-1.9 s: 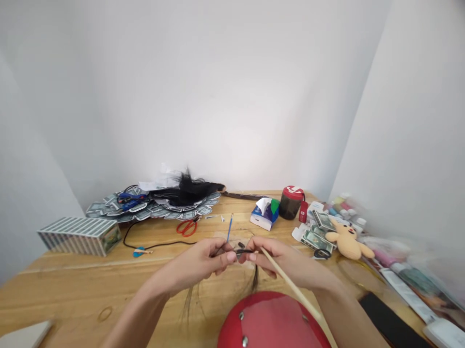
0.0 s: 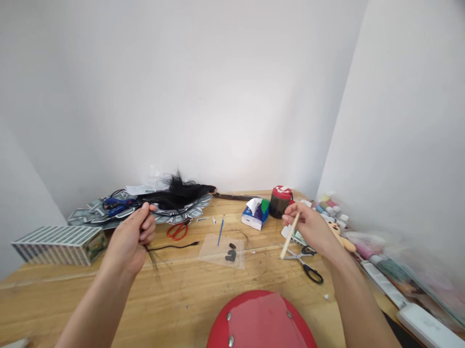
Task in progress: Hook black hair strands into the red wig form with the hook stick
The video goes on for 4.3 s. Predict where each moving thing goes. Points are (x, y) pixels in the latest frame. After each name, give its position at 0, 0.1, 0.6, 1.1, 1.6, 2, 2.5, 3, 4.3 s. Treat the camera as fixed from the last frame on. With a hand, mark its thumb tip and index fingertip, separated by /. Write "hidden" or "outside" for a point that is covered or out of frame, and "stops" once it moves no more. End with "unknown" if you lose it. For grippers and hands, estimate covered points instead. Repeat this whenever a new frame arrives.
wooden hook stick: (290, 235) (287, 251) (253, 292) (277, 264) (271, 300) (279, 277) (266, 274) (296, 231) (279, 291)
thin lock of black hair strands: (147, 232) (161, 234) (227, 249) (231, 250) (235, 257) (233, 264) (232, 262) (230, 261) (216, 259)
left hand: (155, 200)/(155, 210) (172, 202)/(170, 213) (244, 242)/(238, 258) (244, 247)/(237, 266) (239, 239)/(238, 258) (236, 264)/(240, 270) (230, 249)/(235, 252) (236, 249)/(236, 269) (209, 242)/(219, 249)
right hand: (280, 213)/(283, 214) (267, 226)/(274, 226) (236, 259)/(241, 268) (261, 236)/(263, 237) (244, 267)/(235, 252) (247, 254)/(245, 240) (237, 240)/(244, 245) (244, 234)/(251, 241) (238, 254)/(236, 259)

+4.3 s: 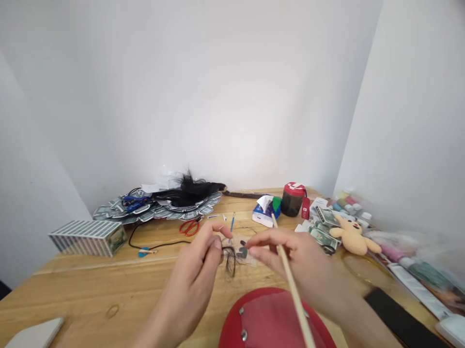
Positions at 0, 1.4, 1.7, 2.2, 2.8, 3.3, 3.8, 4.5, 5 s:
wooden hook stick: (292, 285) (301, 271) (270, 282) (259, 284) (330, 280) (340, 280) (338, 237) (304, 235) (266, 276)
thin lock of black hair strands: (227, 251) (236, 250) (237, 247) (235, 248) (227, 249) (242, 256) (227, 229) (123, 222) (226, 264)
left hand: (219, 234)/(229, 242) (238, 237)/(236, 244) (246, 238)/(237, 242) (238, 239)/(226, 241) (228, 241)/(230, 239) (241, 259)/(243, 262) (215, 221)/(210, 242) (124, 202)/(129, 205) (236, 231)/(238, 242)
right hand: (248, 247)/(246, 252) (271, 241)/(262, 242) (245, 250)/(240, 252) (243, 248)/(236, 246) (267, 234)/(260, 213) (267, 247)/(273, 257) (282, 226)/(289, 238) (274, 206)/(275, 215) (226, 262)/(234, 272)

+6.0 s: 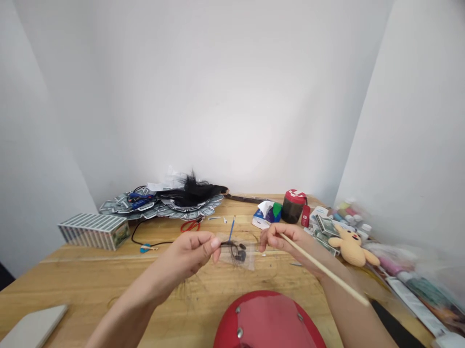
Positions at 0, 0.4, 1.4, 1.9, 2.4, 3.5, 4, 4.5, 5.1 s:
wooden hook stick: (323, 268) (310, 231) (288, 280) (273, 308) (338, 258) (295, 266) (281, 298) (274, 309) (353, 287)
thin lock of black hair strands: (225, 245) (197, 223) (247, 254) (244, 256) (250, 250) (149, 220) (252, 260) (235, 264) (242, 247)
left hand: (228, 237)/(212, 264) (203, 210)/(189, 227) (246, 251)/(239, 274) (245, 250)/(242, 264) (244, 248)/(233, 271) (157, 196)/(162, 208) (251, 253)/(250, 277) (253, 258)/(253, 282) (230, 238)/(226, 259)
right hand: (265, 237)/(268, 249) (273, 214)/(268, 219) (265, 238)/(265, 242) (247, 265)/(236, 261) (283, 244)/(281, 250) (278, 236)/(280, 241) (261, 249)/(262, 258) (252, 271)/(234, 256) (288, 253)/(292, 260)

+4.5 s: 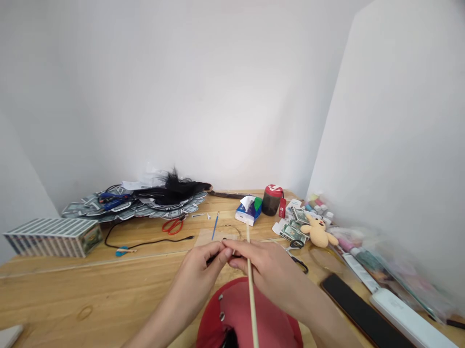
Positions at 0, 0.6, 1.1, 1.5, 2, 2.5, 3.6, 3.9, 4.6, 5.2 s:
wooden hook stick: (251, 290) (314, 262) (299, 233) (295, 224) (259, 278) (263, 287) (237, 308) (287, 269) (277, 249) (254, 277)
thin lock of black hair strands: (217, 255) (222, 239) (217, 230) (196, 214) (187, 215) (231, 246) (206, 251) (208, 225) (120, 222) (231, 251)
left hand: (233, 248)/(233, 270) (211, 230)/(208, 251) (206, 224)/(201, 242) (189, 212)/(183, 226) (187, 211)/(185, 220) (230, 242)/(225, 262) (203, 224)/(205, 230) (174, 214)/(178, 217) (131, 195)/(131, 203) (232, 251)/(229, 272)
right hand: (232, 260)/(216, 248) (264, 240)/(267, 247) (262, 220)/(263, 229) (264, 216)/(263, 222) (248, 243)/(246, 249) (242, 234)/(240, 240) (202, 263)/(210, 280) (240, 226)/(246, 244) (265, 219)/(268, 228) (228, 253)/(236, 264)

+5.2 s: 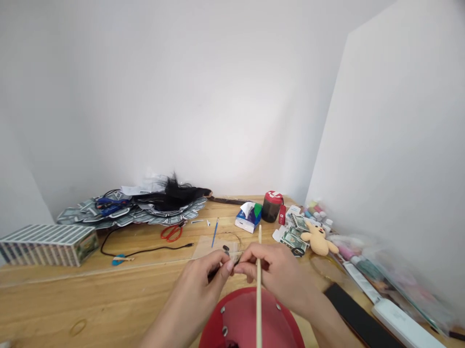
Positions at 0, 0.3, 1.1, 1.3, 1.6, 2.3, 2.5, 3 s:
wooden hook stick: (259, 288) (284, 272) (284, 292) (289, 299) (266, 302) (256, 295) (259, 298) (268, 299)
thin lock of black hair strands: (234, 261) (229, 261) (238, 265) (227, 253) (209, 269) (232, 259) (231, 261) (236, 267)
left hand: (235, 261)/(232, 283) (227, 256)/(224, 279) (236, 264)/(233, 284) (224, 246)/(224, 264) (221, 238)/(217, 251) (232, 254)/(238, 268) (230, 255)/(235, 258) (223, 266)/(232, 286)
right hand: (232, 263)/(239, 274) (256, 241)/(258, 248) (245, 259)/(248, 267) (239, 259)/(242, 268) (220, 275)/(222, 282) (224, 266)/(223, 262) (226, 263)/(229, 267) (240, 258)/(242, 270)

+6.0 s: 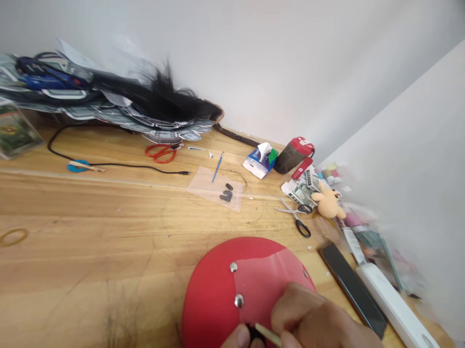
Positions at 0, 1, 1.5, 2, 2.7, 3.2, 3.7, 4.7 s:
wooden hook stick: hidden hidden (395, 342) (449, 330) (416, 307) (412, 303) (399, 294) (411, 299)
thin lock of black hair strands: hidden hidden hidden hidden (238, 324) (236, 327) (231, 330) outside

